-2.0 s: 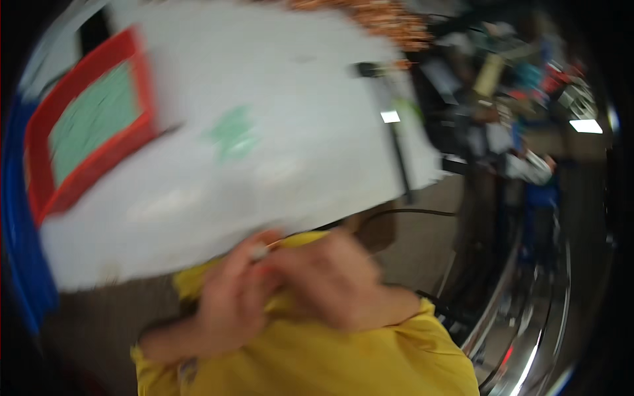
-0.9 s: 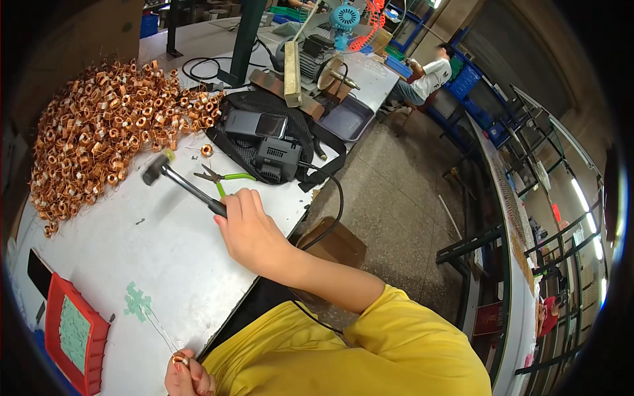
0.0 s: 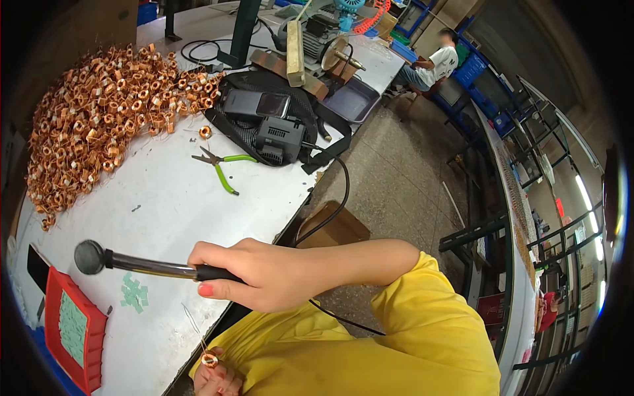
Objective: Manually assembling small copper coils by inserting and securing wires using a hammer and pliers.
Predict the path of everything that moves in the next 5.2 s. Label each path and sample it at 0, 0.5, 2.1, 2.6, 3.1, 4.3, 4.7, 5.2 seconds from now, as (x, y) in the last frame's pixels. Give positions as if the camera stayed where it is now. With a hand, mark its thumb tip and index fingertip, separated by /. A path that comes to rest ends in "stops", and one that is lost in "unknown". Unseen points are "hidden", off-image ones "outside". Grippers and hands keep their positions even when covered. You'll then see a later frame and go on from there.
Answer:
small mallet with black grip and yellow face: (186, 271) (237, 313) (209, 258) (197, 247) (201, 245) (199, 228) stops
copper wire ring coil: (209, 359) (203, 336) (204, 369) hidden hidden hidden hidden hidden
copper wire ring coil: (205, 132) (205, 132) (205, 132) (205, 132) (205, 132) hidden hidden (147, 313)
left hand: (212, 375)/(220, 354) (207, 351)/(205, 344) (213, 379)/(210, 363) unknown
right hand: (208, 289)/(209, 278) (263, 320)/(269, 307) (238, 265)/(244, 259) (205, 255)/(218, 246) (206, 253)/(221, 244) (200, 130)/(207, 123) (198, 129)/(197, 125) (156, 314)/(140, 304)

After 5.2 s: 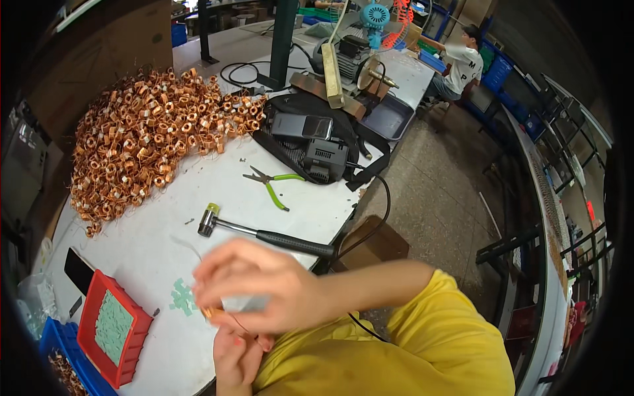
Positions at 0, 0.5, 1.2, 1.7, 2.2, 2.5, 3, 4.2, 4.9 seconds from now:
copper wire ring coil: (209, 311) (274, 338) (303, 316) (304, 307) (266, 356) (274, 367) (272, 375) (222, 368) (241, 340)
left hand: (241, 343)/(248, 332) (249, 346)/(271, 321) (290, 337)/(295, 317) (304, 324)/(310, 305) (267, 365)/(265, 343) (264, 381)/(260, 355) (264, 389)/(267, 360) (216, 381)/(212, 350) (223, 363)/(211, 343)
right hand: (220, 311)/(207, 301) (272, 353)/(264, 344) (290, 298)/(279, 278) (294, 284)/(289, 290) (290, 385)/(291, 366) (219, 326)/(243, 338) (225, 336)/(252, 352) (273, 370)/(271, 370) (254, 349)/(256, 343)

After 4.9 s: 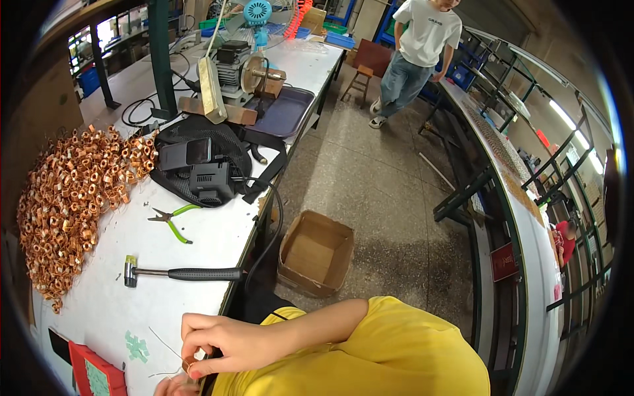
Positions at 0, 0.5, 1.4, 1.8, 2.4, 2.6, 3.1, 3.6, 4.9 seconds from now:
copper wire ring coil: (190, 365) (182, 382) (219, 381) (210, 379) (210, 369) (181, 381) outside outside (220, 391)
left hand: (178, 389)/(166, 373) (174, 382)/(146, 363) (236, 380)/(153, 354) (226, 381)/(162, 358) (218, 379)/(169, 353) (191, 392)/(139, 367) outside/(150, 379) outside/(146, 382) (223, 394)/(221, 386)
right hand: (197, 371)/(198, 365) (188, 380)/(187, 372) (205, 379)/(211, 378) (191, 351)/(195, 351) (190, 345)/(185, 340) (188, 385)/(178, 381) outside outside (174, 242)/(177, 249)

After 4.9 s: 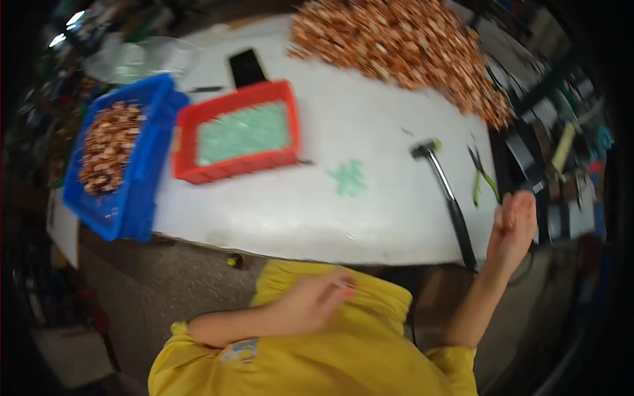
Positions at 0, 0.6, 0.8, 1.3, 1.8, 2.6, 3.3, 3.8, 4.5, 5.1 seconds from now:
small mallet with black grip and yellow face: (451, 200) (451, 200) (451, 200) (451, 200) (451, 200) (451, 200) (452, 202) (470, 209) (438, 275) (451, 267)
copper wire ring coil: (346, 285) (320, 257) (313, 255) (343, 261) (367, 265) (356, 269) (336, 254) (339, 266) (373, 254) (380, 249)
small pale green spacer: hidden hidden (363, 171) (390, 262) (379, 270) hidden hidden hidden hidden hidden
left hand: (345, 291)/(352, 284) (323, 259)/(333, 257) (319, 254)/(330, 255) (342, 266)/(356, 259) (360, 276)/(377, 268) (353, 283)/(368, 266) (341, 252)/(349, 261) (334, 269)/(347, 269) (370, 268)/(375, 270) (380, 262)/(384, 268)
right hand: (500, 205)/(499, 212) (368, 193)/(371, 187) (364, 193)/(368, 183) (398, 269)/(401, 260) (386, 279)/(387, 271) (365, 299)/(360, 281) (440, 217)/(459, 204) (456, 227)/(457, 214) (436, 289)/(442, 294) (450, 284)/(462, 278)

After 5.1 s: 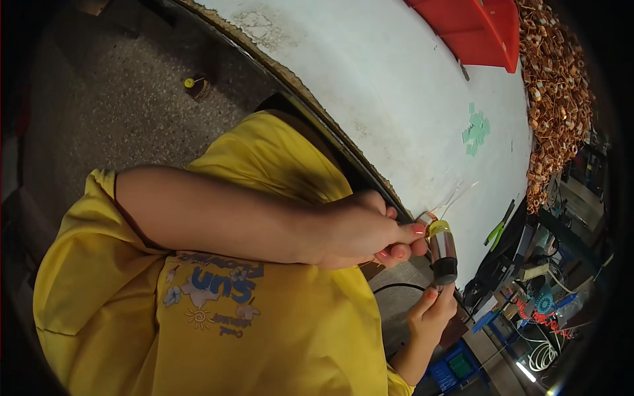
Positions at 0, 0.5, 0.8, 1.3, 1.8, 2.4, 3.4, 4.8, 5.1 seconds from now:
small mallet with black grip and yellow face: (442, 279) (478, 270) (466, 249) (463, 248) (484, 233) stops
copper wire ring coil: (427, 222) (530, 236) hidden hidden hidden hidden hidden hidden hidden
left hand: (415, 235)/(414, 244) (515, 224)/(477, 194) unknown
right hand: (431, 293)/(435, 290) (459, 270)/(447, 266) (454, 265)/(443, 262) (456, 261)/(445, 258) (463, 248)/(476, 237) (456, 223)/(478, 223) (485, 202)/(483, 203) (458, 231)/(470, 226) (460, 231)/(468, 226)

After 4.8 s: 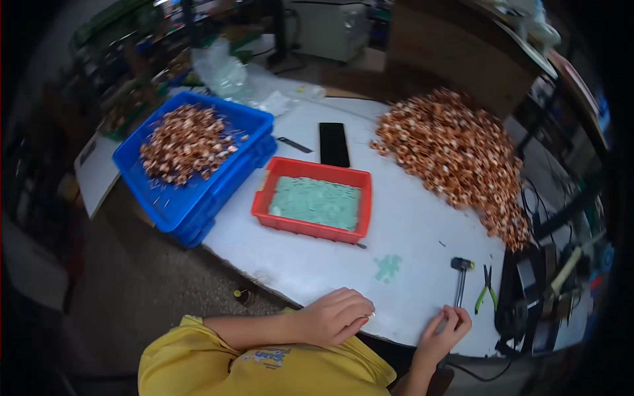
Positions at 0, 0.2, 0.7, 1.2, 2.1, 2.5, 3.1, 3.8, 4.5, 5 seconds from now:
copper wire ring coil: hidden hidden hidden hidden hidden hidden hidden (524, 222) (537, 213) (512, 224)
left hand: (365, 315)/(373, 309) (356, 307)/(362, 301) (366, 315)/(373, 310) (372, 308)/(376, 302) (352, 287)/(359, 287) (343, 286)/(349, 285) (338, 295)/(346, 294) (367, 299)/(375, 295) (374, 303)/(383, 297) (384, 305)/(390, 297)
right hand: (440, 315)/(444, 307) (447, 314)/(450, 306) (449, 308)/(450, 303) (455, 303)/(457, 297) (437, 305)/(441, 300) (431, 304)/(436, 301) (427, 319)/(444, 309) (523, 228)/(524, 230) (543, 207)/(547, 212) (517, 223)/(513, 222)

